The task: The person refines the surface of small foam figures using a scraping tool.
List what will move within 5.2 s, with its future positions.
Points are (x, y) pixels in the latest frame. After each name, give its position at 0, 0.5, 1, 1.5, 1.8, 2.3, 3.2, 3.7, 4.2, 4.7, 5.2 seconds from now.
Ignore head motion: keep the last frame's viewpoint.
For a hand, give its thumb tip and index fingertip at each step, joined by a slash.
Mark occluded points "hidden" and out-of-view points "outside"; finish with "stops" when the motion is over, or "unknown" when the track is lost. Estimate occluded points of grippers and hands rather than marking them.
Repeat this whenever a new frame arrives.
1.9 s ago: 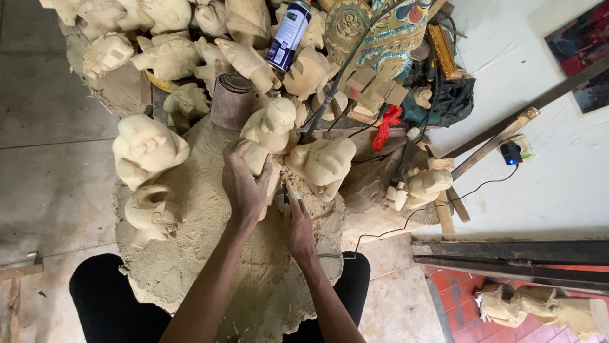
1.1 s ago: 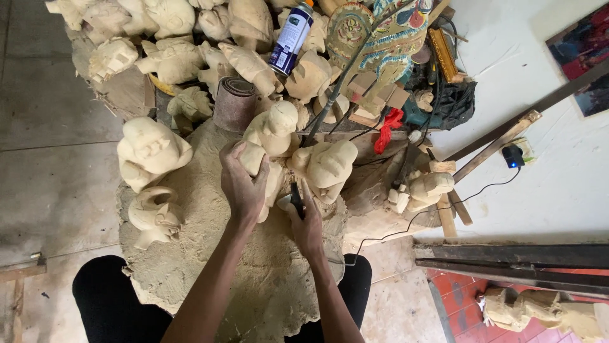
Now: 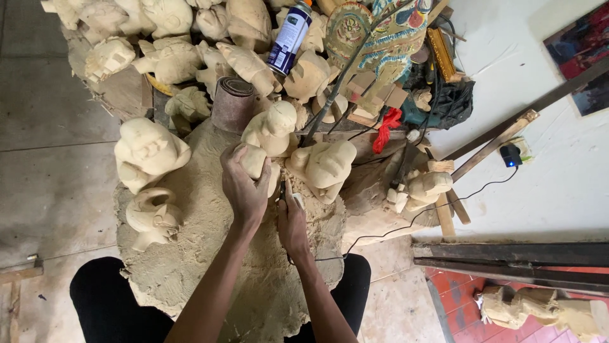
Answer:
pale roughly carved figure with a blocky head: (263, 173) (263, 173) (264, 174) (264, 174) (264, 174) (264, 175) (260, 172) (263, 174) (263, 176) (263, 177) (250, 171)
black-handled carving tool: (283, 191) (282, 190) (284, 190) (285, 190) (285, 191) (285, 193) (281, 190) (287, 194) (290, 199) (290, 200) (292, 206)
left hand: (270, 159)/(246, 149) (269, 159)/(246, 148) (271, 159)/(247, 148) (270, 159)/(246, 149) (271, 161)/(247, 150) (271, 160)/(246, 150) (265, 160)/(240, 149) (266, 159)/(243, 145) (265, 158)/(244, 138) (264, 157)/(244, 139) (257, 155)/(253, 126)
right hand: (283, 200)/(287, 180) (282, 200)/(286, 180) (283, 200)/(286, 185) (285, 198)/(287, 185) (285, 201)/(285, 187) (285, 204)/(287, 186) (282, 200)/(285, 181) (287, 204)/(289, 186) (291, 205)/(290, 187) stops

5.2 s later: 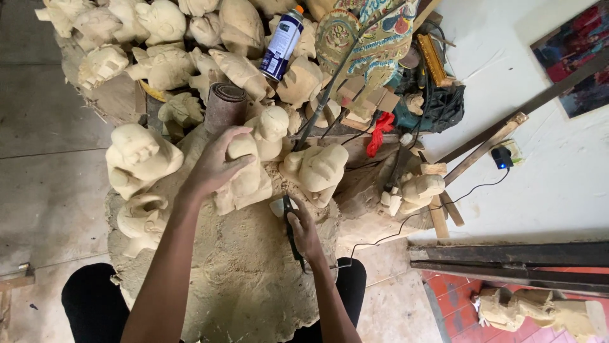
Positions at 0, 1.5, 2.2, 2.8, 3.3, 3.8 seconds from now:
left hand: (253, 159)/(249, 131) (232, 149)/(224, 133) (229, 150)/(222, 135) (229, 147)/(220, 132) (236, 148)/(229, 131) (241, 143)/(234, 130)

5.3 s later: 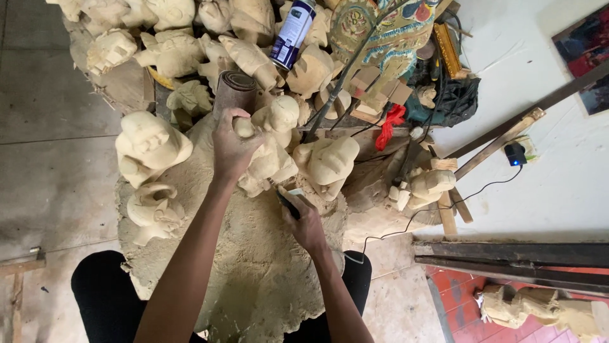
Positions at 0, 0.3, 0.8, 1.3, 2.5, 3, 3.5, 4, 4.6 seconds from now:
pale roughly carved figure with a blocky head: (262, 159) (262, 159) (261, 159) (257, 161) (243, 164) (243, 166) (245, 167) stops
black-handled carving tool: (288, 205) (285, 207) (288, 206) (293, 204) (294, 197) (291, 199) (293, 195) (294, 191) (287, 198)
left hand: (260, 131)/(248, 116) (260, 132)/(249, 117) (260, 130)/(249, 115) (255, 135)/(244, 122) (235, 127)/(222, 120) (234, 129)/(221, 123) (239, 144)/(213, 127) (255, 155)/(204, 131) (257, 151)/(225, 119)
right hand: (283, 207)/(278, 191) (279, 211)/(274, 198) (284, 210)/(278, 192) (286, 208)/(283, 189) (288, 201)/(287, 186) (288, 202)/(285, 189) (289, 201)/(287, 192) (290, 198)/(290, 182) (282, 203)/(282, 190)

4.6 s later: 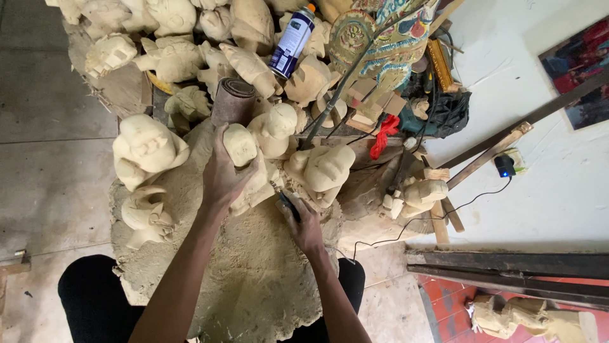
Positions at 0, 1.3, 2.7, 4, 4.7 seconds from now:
left hand: (259, 155)/(227, 124) (258, 151)/(225, 122) (256, 152)/(222, 121) (250, 153)/(209, 133) (250, 151)/(208, 131)

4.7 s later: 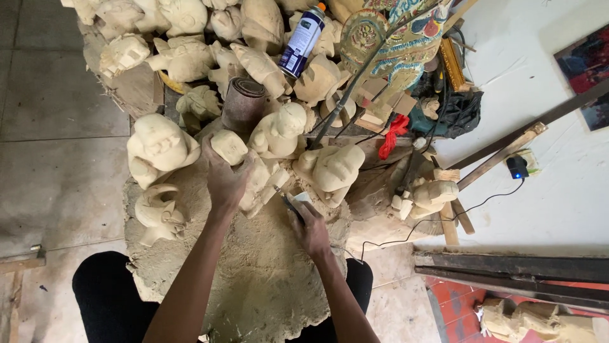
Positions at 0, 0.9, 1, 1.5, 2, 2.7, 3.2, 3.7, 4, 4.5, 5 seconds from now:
black-handled carving tool: (290, 205) (287, 209) (287, 212) (283, 211) (284, 212) (296, 197) (296, 196) (292, 200) (307, 196) stops
left hand: (255, 151)/(214, 131) (253, 153)/(212, 133) (253, 153)/(214, 132) (257, 157)/(216, 137) (256, 156)/(216, 134) (255, 153)/(218, 127) (255, 152)/(216, 127) (255, 149)/(215, 126) (257, 160)/(226, 139) (261, 154)/(233, 138) (260, 153)/(233, 138)
right hand: (290, 212)/(288, 202) (287, 215)/(283, 202) (286, 216)/(283, 203) (285, 216)/(280, 206) (284, 217)/(281, 211) (295, 204)/(292, 190) (294, 203)/(293, 188) (292, 207)/(290, 193) (302, 201)/(303, 183) (304, 203)/(307, 186) (301, 206)/(303, 188)

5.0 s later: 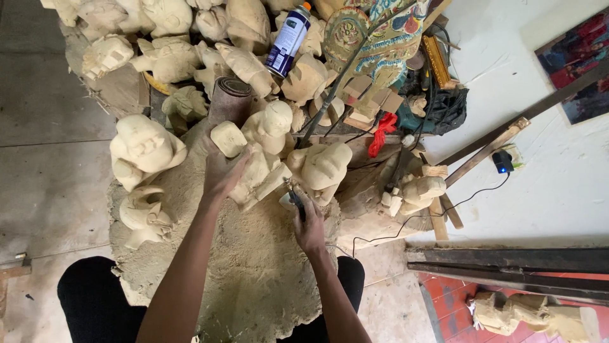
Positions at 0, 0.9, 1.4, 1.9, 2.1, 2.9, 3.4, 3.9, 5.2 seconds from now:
black-handled carving tool: (296, 199) (295, 199) (292, 199) (289, 201) (285, 205) (278, 216) (291, 200) (295, 199) (286, 196)
left hand: (249, 154)/(221, 139) (246, 158)/(217, 144) (244, 156)/(218, 143) (245, 156)/(243, 163) (247, 157)/(226, 147) (246, 156)/(240, 153) (246, 152)/(220, 139) (240, 160)/(217, 148) (251, 157)/(213, 133)
right hand: (292, 206)/(293, 187) (292, 206)/(292, 190) (291, 208)/(290, 192) (288, 209)/(286, 193) (285, 212)/(284, 195) (279, 220)/(271, 206) (291, 208)/(289, 192) (292, 203)/(293, 185) (284, 205)/(284, 192)

